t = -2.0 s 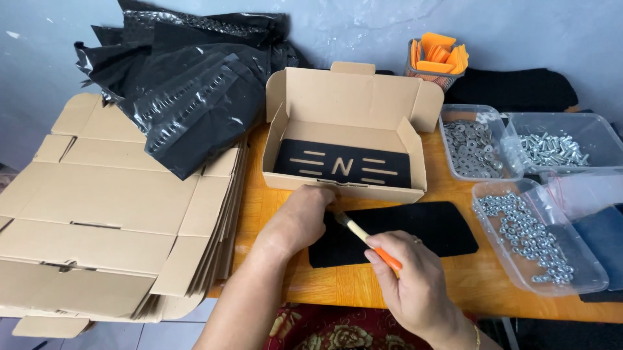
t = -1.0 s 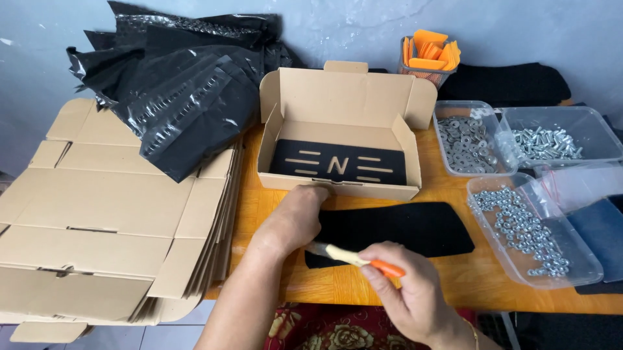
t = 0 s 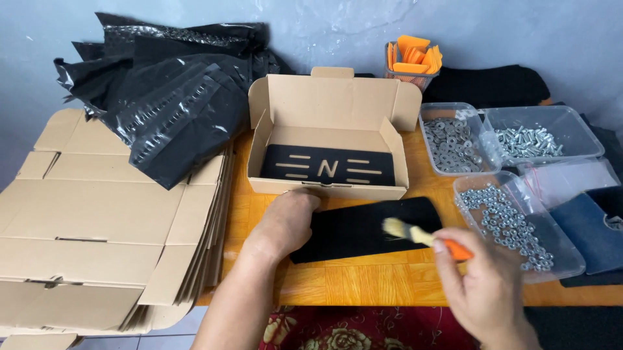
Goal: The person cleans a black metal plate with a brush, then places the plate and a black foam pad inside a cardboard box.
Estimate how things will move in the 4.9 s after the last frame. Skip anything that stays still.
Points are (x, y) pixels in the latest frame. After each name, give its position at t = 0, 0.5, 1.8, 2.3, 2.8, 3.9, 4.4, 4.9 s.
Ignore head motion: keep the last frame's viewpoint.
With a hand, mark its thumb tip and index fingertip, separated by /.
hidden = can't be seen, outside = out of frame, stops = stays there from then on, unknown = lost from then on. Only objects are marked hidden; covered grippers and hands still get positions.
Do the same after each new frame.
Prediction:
orange-tipped paintbrush: (428, 239) (434, 227) (405, 263) (392, 256) (360, 260) (414, 247) (552, 251) (494, 247)
black foam pad: (364, 230) (364, 231) (366, 230) (369, 230) (370, 231) (374, 234) (393, 201) (386, 222)
left hand: (298, 221)/(313, 219) (301, 219)/(322, 214) (298, 219)/(316, 219) (300, 220)/(319, 218) (303, 219)/(321, 218) (314, 218)/(314, 218) (323, 212)/(337, 207) (324, 245)/(340, 235)
right hand: (437, 246)/(440, 233) (445, 231)/(449, 221) (416, 276)/(417, 261) (402, 273)/(401, 257) (371, 281)/(368, 265) (434, 259)/(438, 244) (586, 269)/(580, 261) unknown

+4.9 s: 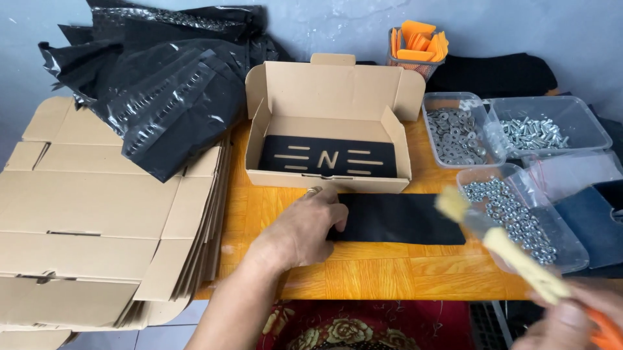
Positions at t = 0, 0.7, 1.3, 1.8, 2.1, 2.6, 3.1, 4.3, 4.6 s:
orange-tipped paintbrush: (494, 245) (413, 239) (396, 243) (402, 244) (474, 221) (431, 224) (421, 251) (352, 247) (322, 268)
black foam pad: (385, 218) (386, 218) (379, 224) (375, 223) stops
left hand: (322, 241)/(338, 231) (316, 238)/(332, 243) (308, 240)/(319, 244) (304, 240)/(319, 242) (306, 239)/(318, 243) (307, 240)/(320, 242) (306, 237)/(321, 240) (339, 194)/(330, 206) (342, 196)/(335, 202)

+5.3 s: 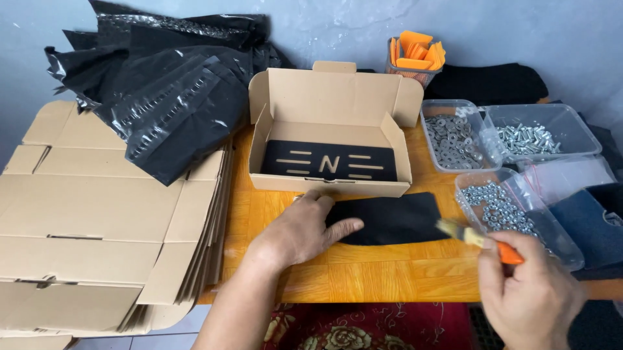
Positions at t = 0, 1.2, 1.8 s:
orange-tipped paintbrush: (480, 240) (555, 225) (450, 226)
black foam pad: (368, 221) (376, 219) (354, 192)
left hand: (357, 227)/(335, 211) (323, 208)/(334, 207) (323, 192)/(332, 170)
right hand: (486, 243)/(493, 236) (573, 255)/(583, 242) (451, 255)/(448, 238)

